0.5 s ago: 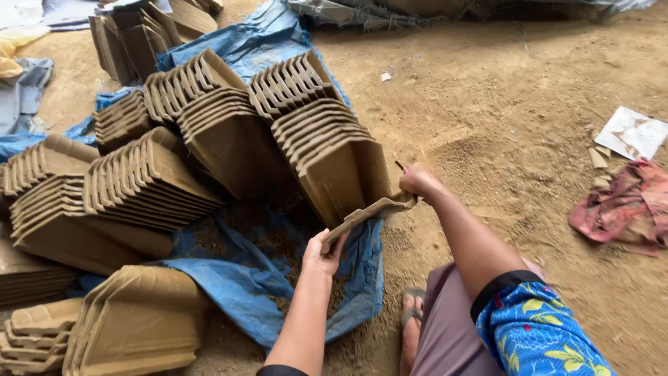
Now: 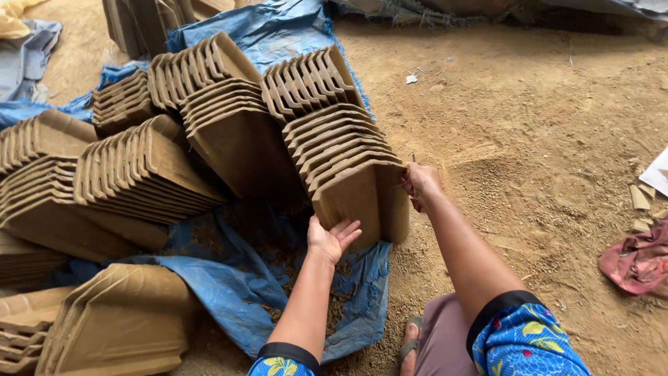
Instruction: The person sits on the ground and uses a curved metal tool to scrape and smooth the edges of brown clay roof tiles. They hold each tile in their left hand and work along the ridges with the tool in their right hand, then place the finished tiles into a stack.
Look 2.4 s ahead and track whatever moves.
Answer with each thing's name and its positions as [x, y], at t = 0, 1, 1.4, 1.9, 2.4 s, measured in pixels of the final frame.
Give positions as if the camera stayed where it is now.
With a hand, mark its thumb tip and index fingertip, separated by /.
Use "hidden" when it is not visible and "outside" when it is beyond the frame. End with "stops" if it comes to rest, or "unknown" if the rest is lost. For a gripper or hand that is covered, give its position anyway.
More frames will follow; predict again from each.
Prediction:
brown clay roof tile: [130, 320] [130, 320] [135, 323] [162, 326] [219, 346]
small metal scraping tool: [413, 161] [210, 312] [85, 309] [116, 312] [186, 331]
left hand: [317, 212]/[338, 219] outside outside outside outside
right hand: [407, 169]/[409, 176] [222, 315]/[217, 314] [90, 315]/[89, 294] [130, 319]/[137, 316] [205, 339]/[211, 342]

